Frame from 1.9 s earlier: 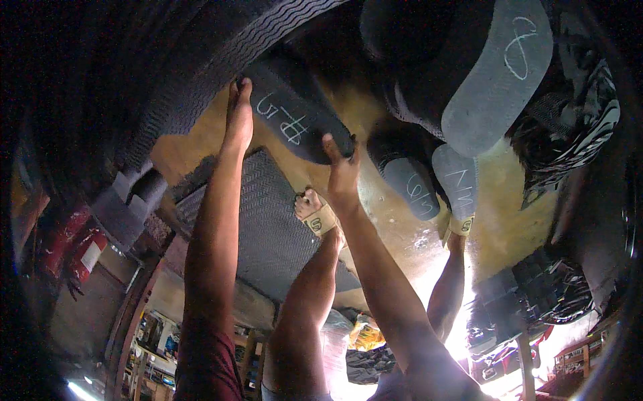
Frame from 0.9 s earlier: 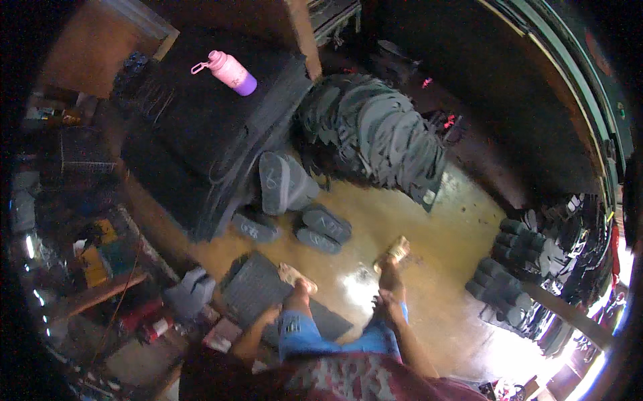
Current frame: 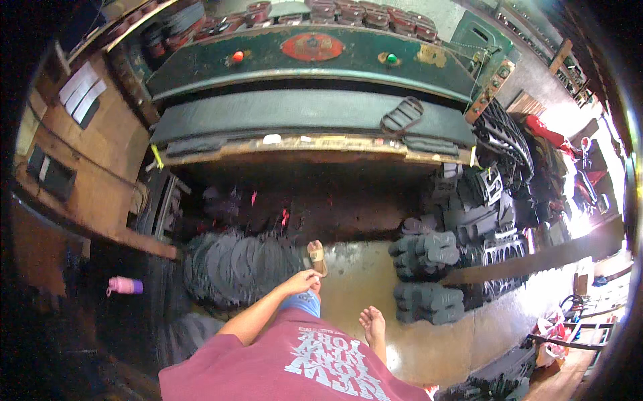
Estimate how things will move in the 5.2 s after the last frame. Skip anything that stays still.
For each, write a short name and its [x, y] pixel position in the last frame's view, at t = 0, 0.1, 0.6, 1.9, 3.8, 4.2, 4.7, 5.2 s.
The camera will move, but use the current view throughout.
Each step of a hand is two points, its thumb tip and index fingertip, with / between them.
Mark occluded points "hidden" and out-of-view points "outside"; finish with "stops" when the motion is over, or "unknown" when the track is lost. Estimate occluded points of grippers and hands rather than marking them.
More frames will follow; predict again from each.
sole-shaped metal cutting die: [402, 116] [402, 116] [402, 116] [401, 104] [302, 1] stops
small white oval device: [272, 138] [272, 138] [269, 149] [269, 147] [322, 79] [333, 82] [322, 90] [325, 71]
small piece of white chalk: hidden hidden [415, 197] hidden hidden hidden hidden [344, 84]
left hand: [318, 277]/[321, 275] [310, 229]/[312, 225] [278, 160]/[268, 156] [271, 154]/[264, 153] [318, 90]/[317, 83] [329, 92]/[326, 88] [320, 98]/[316, 95] [318, 79]/[315, 79]
right hand: [373, 308]/[372, 306] [376, 277]/[375, 275] [418, 194]/[417, 194] [399, 110]/[400, 114] [324, 90]/[324, 80] [335, 94]/[338, 80] [329, 102]/[328, 90] [341, 82]/[331, 81]

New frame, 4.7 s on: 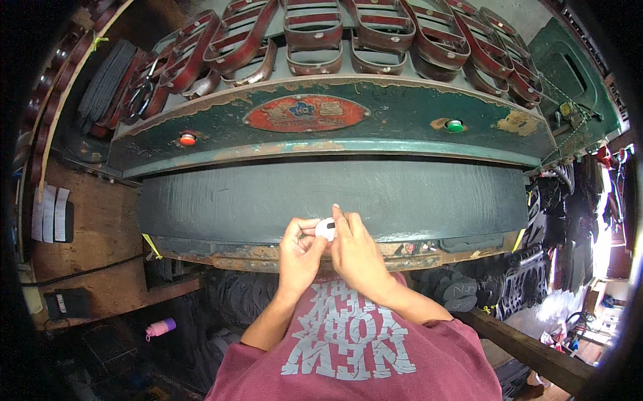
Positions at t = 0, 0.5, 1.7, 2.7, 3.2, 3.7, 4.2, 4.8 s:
small white oval device: [327, 230] [324, 226] [352, 240] [338, 227] [350, 232] [353, 230] [359, 235] [357, 238]
small piece of white chalk: hidden [362, 233] hidden [378, 236] [359, 238] hidden hidden hidden
left hand: [325, 234]/[319, 222] [314, 232]/[311, 220] [343, 248]/[338, 236] [330, 232]/[326, 226] [344, 237]/[339, 229] [347, 236]/[343, 229] [352, 240]/[348, 231] [349, 243]/[347, 234]
right hand: [339, 240]/[338, 209] [357, 234]/[341, 218] [367, 244]/[360, 233] [374, 240]/[367, 229] [361, 238]/[371, 236] [357, 246]/[372, 244] [366, 241]/[366, 224] [363, 248]/[361, 230]

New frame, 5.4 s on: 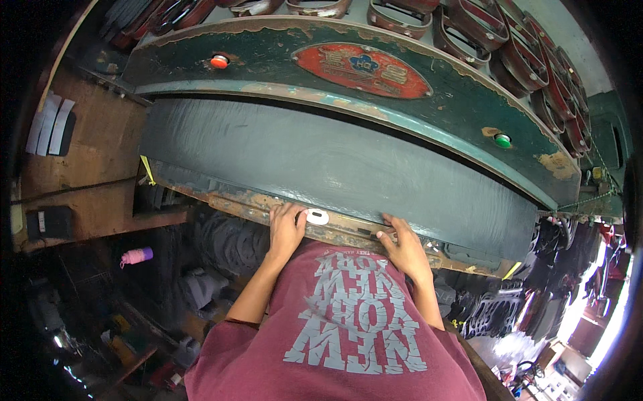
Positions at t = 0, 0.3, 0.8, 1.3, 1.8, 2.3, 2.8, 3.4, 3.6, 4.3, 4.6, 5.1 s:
left hand: [305, 212]/[302, 209] [304, 208]/[301, 209] [308, 202]/[304, 205] [303, 204]/[300, 206] [310, 198]/[307, 200] [313, 195]/[312, 194] [321, 225]/[319, 215] [239, 265]/[241, 258] [224, 237]/[226, 230] [54, 155]/[54, 156] [47, 140]/[46, 145] [49, 146]/[50, 149]
right hand: [381, 234]/[387, 216] [385, 226]/[389, 212] [401, 199]/[402, 196] [399, 193]/[397, 197] [407, 183]/[407, 188] [411, 176]/[412, 181] [409, 178]/[409, 181] [412, 190]/[412, 186] [418, 194]/[418, 191] [429, 197]/[432, 195] [433, 198]/[437, 199] [436, 200]/[441, 203]

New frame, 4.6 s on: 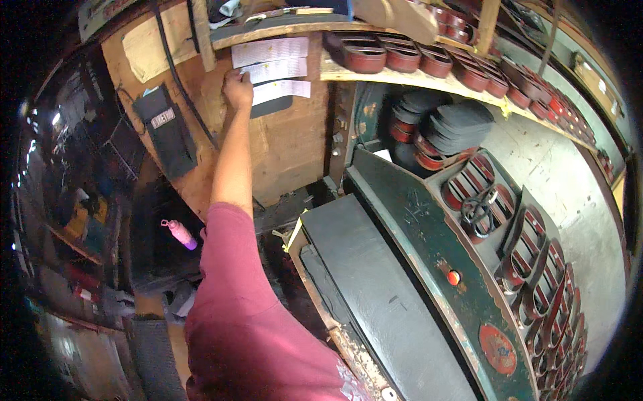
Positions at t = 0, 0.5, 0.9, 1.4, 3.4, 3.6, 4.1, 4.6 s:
white printed paper slip: [274, 70] [274, 70] [274, 70] [274, 70] hidden [242, 74] [304, 151] outside
left hand: [247, 73]/[241, 74] [247, 85]/[243, 88] [252, 113]/[250, 111] [269, 88]/[265, 84] [341, 83]/[339, 80] [271, 76]/[269, 71] [298, 163]/[299, 152] outside

